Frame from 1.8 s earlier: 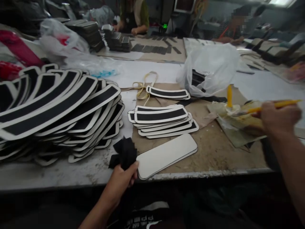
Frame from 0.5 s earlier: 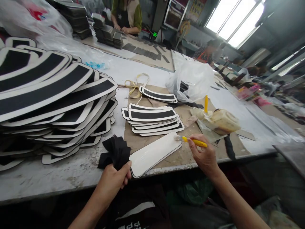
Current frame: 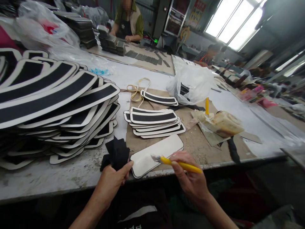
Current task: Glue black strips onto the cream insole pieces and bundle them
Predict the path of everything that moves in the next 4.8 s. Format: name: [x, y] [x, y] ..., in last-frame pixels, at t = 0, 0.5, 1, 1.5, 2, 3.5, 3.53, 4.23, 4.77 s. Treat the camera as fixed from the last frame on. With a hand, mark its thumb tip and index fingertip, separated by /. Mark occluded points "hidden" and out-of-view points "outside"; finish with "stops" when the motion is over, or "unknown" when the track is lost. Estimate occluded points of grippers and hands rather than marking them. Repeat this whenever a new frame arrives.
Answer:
yellow-handled glue brush: [175, 163] [139, 179] [146, 193] [187, 160] [151, 153] [179, 138] [179, 138] [179, 137] [188, 135]
bunch of black strips: [116, 155] [110, 174] [118, 177] [106, 175] [118, 160] [121, 157] stops
black strip: hidden hidden [139, 164] [174, 152] [154, 162] [157, 154] stops
left hand: [134, 160]/[130, 173] [127, 179]/[127, 199] [133, 182]/[137, 199] [125, 181]/[126, 182] [135, 168]/[134, 174] [137, 163]/[131, 185] [137, 163]/[131, 185] stops
right hand: [177, 162]/[173, 162] [118, 172]/[130, 172] [136, 170]/[143, 175] [172, 150]/[176, 156] [147, 161]/[154, 161] [174, 140]/[177, 141] [174, 141]/[177, 142] [174, 141]/[178, 141] [181, 135]/[181, 139]

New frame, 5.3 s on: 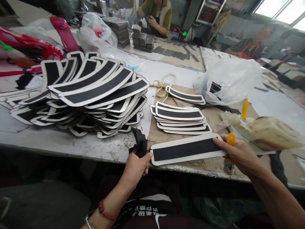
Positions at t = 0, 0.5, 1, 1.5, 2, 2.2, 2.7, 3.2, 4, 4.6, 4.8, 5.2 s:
yellow-handled glue brush: [230, 153] [235, 155] [239, 141] [242, 147] [222, 161] [221, 162] [220, 154] [225, 114] [194, 153] [225, 153] [217, 160] [201, 162]
bunch of black strips: [139, 144] [137, 144] [140, 143] [130, 140] [129, 141] [128, 142] [136, 132] [143, 133] [147, 144] [146, 143] [146, 144] [140, 143]
cream insole piece: [186, 149] [189, 148] [191, 138] [190, 139] [170, 151] [169, 153] [175, 143] [182, 113] stops
black strip: [186, 149] [189, 148] [190, 138] [190, 139] [170, 151] [169, 153] [176, 142] [182, 113] stops
left hand: [153, 151]/[150, 152] [151, 152]/[150, 149] [154, 153]/[151, 162] [148, 142]/[145, 143] [145, 146]/[140, 141] [144, 147]/[140, 142] [151, 136]/[148, 137] [156, 141]/[148, 149] [158, 158]/[155, 172] [159, 155]/[156, 171] [159, 155]/[156, 171] [154, 154]/[153, 161]
right hand: [213, 139]/[219, 145] [216, 140]/[223, 147] [220, 126]/[228, 134] [227, 131]/[229, 135] [205, 148]/[209, 155] [207, 149]/[210, 155] [211, 138]/[208, 141] [214, 111]/[218, 119] [193, 147]/[192, 149] [221, 151]/[219, 150] [208, 156]/[205, 154] [209, 154]/[198, 157]

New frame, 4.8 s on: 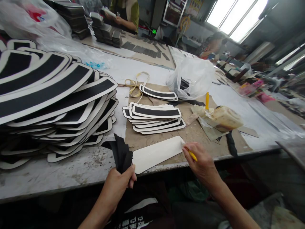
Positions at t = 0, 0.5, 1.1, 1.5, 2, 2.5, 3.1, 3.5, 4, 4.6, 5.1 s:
yellow-handled glue brush: [191, 153] [177, 161] [147, 162] [164, 175] [171, 155] [145, 151] [146, 152] [183, 140] [180, 139] [188, 136] [199, 151]
bunch of black strips: [121, 154] [112, 156] [107, 177] [121, 178] [115, 157] [121, 151] [122, 150] [121, 153] [122, 153] [122, 153] [118, 154]
black strip: hidden hidden [123, 169] [150, 167] [168, 166] [160, 158] [161, 159] [160, 153] [159, 153] [160, 153] [163, 155]
left hand: [137, 163]/[135, 181] [130, 164]/[131, 171] [127, 181]/[131, 188] [140, 188]/[141, 202] [135, 165]/[133, 166] [134, 161]/[134, 174] [137, 159]/[133, 173] [139, 159]/[133, 176] [139, 158]/[134, 176] [138, 158]/[133, 177] [135, 160]/[128, 173]
right hand: [183, 151]/[181, 149] [183, 152]/[174, 156] [131, 160]/[139, 167] [159, 153]/[162, 156] [162, 162]/[171, 165] [143, 159]/[147, 159] [145, 159]/[148, 158] [178, 143]/[181, 146] [176, 143]/[177, 143] [182, 139]/[186, 140] [185, 141]/[190, 147]

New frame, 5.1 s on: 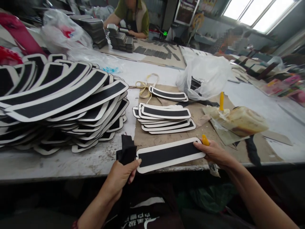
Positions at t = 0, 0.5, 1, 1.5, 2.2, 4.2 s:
yellow-handled glue brush: [209, 155] [211, 157] [198, 138] [194, 112] [181, 155] [224, 97]
bunch of black strips: [127, 151] [119, 156] [118, 128] [128, 118] [163, 135] [130, 156]
cream insole piece: [170, 155] [169, 158] [163, 131] [164, 113] stops
black strip: [170, 155] [169, 158] [163, 130] [164, 113] stops
left hand: [142, 157]/[136, 169] [133, 164]/[127, 168] [134, 126]/[126, 135] [137, 106]/[133, 117] [181, 140]/[171, 150] [145, 162]/[141, 180]
right hand: [193, 142]/[200, 149] [198, 147]/[198, 150] [191, 120]/[193, 128] [189, 103]/[193, 110] [178, 132]/[179, 148] [142, 159]/[131, 147]

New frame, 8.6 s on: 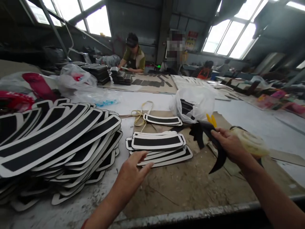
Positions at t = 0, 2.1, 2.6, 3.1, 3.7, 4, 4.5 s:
pale yellow ribbon: [141, 114] [141, 114] [137, 106] [122, 127] outside outside outside
left hand: [151, 164]/[149, 156] [107, 194]/[105, 184] unknown
right hand: [210, 129]/[210, 130] [157, 122]/[153, 121] [135, 105]/[136, 107] unknown

